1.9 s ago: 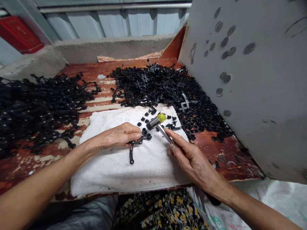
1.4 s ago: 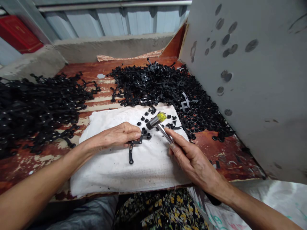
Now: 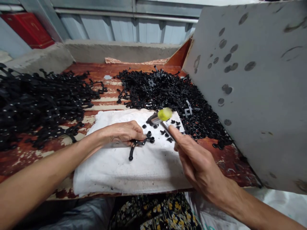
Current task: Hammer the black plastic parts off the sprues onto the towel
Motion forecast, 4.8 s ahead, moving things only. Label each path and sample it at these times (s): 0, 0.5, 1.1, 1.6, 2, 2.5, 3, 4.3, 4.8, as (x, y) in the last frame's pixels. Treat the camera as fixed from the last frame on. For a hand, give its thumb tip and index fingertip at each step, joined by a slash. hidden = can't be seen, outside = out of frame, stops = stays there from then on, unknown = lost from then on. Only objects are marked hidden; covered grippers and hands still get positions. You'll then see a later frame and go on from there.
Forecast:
small mallet with yellow tip and black grip: (168, 129) (170, 135) (169, 138) (172, 139) (172, 139) (172, 139) (169, 141) (157, 115) (164, 127)
black plastic scissor linkage: (138, 142) (139, 144) (149, 145) (144, 139) (143, 139) (144, 140) (141, 141) hidden hidden
left hand: (149, 140)/(136, 143) (150, 143)/(137, 146) (150, 138)/(143, 144) (147, 130)/(139, 136) (147, 130)/(141, 136) (142, 130)/(142, 136) (140, 131)/(136, 137) unknown
right hand: (178, 150)/(163, 126) (169, 142)/(159, 130) (160, 140)/(162, 141) (166, 141)/(166, 146) (166, 141)/(167, 146) (166, 141)/(166, 146) (169, 142)/(162, 139) (165, 140)/(156, 121) unknown

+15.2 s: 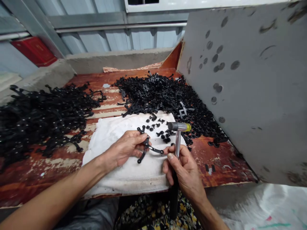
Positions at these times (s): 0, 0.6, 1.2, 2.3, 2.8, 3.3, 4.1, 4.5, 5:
small mallet with yellow tip and black grip: (177, 153) (178, 152) (178, 153) (178, 152) (175, 151) (159, 125) (158, 122) (163, 124) (160, 136)
black plastic scissor linkage: (146, 144) (137, 140) (137, 136) (136, 135) (133, 133) (132, 133) (131, 134) (132, 135) (149, 146)
left hand: (149, 135)/(148, 140) (149, 132)/(145, 134) (149, 128)/(145, 132) (149, 127)/(145, 132) (146, 128)/(142, 132) (144, 129)/(139, 133) (144, 129)/(138, 134) (143, 130)/(138, 135) (147, 142)/(142, 146)
right hand: (167, 150)/(168, 151) (169, 150)/(169, 153) (169, 151)/(169, 153) (169, 151)/(169, 153) (170, 150)/(166, 151) (169, 136)/(157, 120) (171, 135)/(156, 118) (163, 130)/(154, 122) (152, 139)/(157, 140)

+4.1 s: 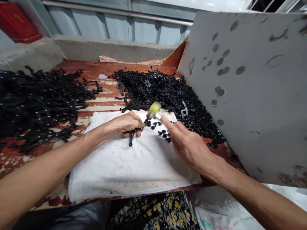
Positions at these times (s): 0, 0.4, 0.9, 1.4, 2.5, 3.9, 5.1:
small mallet with yellow tip and black grip: (163, 121) (169, 124) (167, 136) (170, 137) (186, 148) (179, 140) (172, 124)
black plastic scissor linkage: (133, 132) (133, 133) (154, 146) (151, 151) (144, 129) stops
left hand: (146, 127)/(140, 132) (146, 128)/(141, 134) (152, 142)/(145, 145) (151, 145)/(149, 145) (150, 125)/(149, 127) (149, 124)/(146, 124) (150, 125)/(145, 124)
right hand: (176, 135)/(162, 116) (169, 130)/(160, 120) (159, 138)/(163, 140) (161, 140)/(165, 140) (178, 148)/(177, 151) (182, 149)/(173, 132) (181, 140)/(167, 123)

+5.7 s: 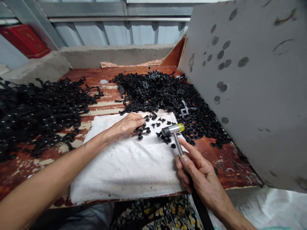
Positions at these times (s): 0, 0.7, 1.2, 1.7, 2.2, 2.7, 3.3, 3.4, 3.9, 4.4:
small mallet with yellow tip and black grip: (180, 152) (181, 152) (182, 151) (176, 149) (161, 117) (162, 110) (170, 118) (170, 124) (178, 146) (176, 141)
black plastic scissor linkage: (141, 129) (142, 128) (141, 128) (139, 128) (138, 128) (138, 129) (139, 132) (146, 145) (157, 152) (148, 150)
left hand: (148, 123)/(144, 127) (148, 121)/(145, 127) (146, 122)/(142, 126) (143, 123)/(138, 126) (143, 122)/(138, 125) (142, 123)/(137, 125) (147, 125)/(139, 132) (154, 135)/(146, 143) (156, 151)/(146, 163) (158, 149)/(147, 158)
right hand: (181, 153)/(176, 137) (182, 153)/(177, 138) (184, 152)/(178, 137) (178, 151)/(171, 136) (168, 126)/(157, 112) (168, 124)/(155, 108) (166, 122)/(159, 111) (162, 128)/(160, 123) (171, 147)/(171, 146) (179, 147)/(169, 142)

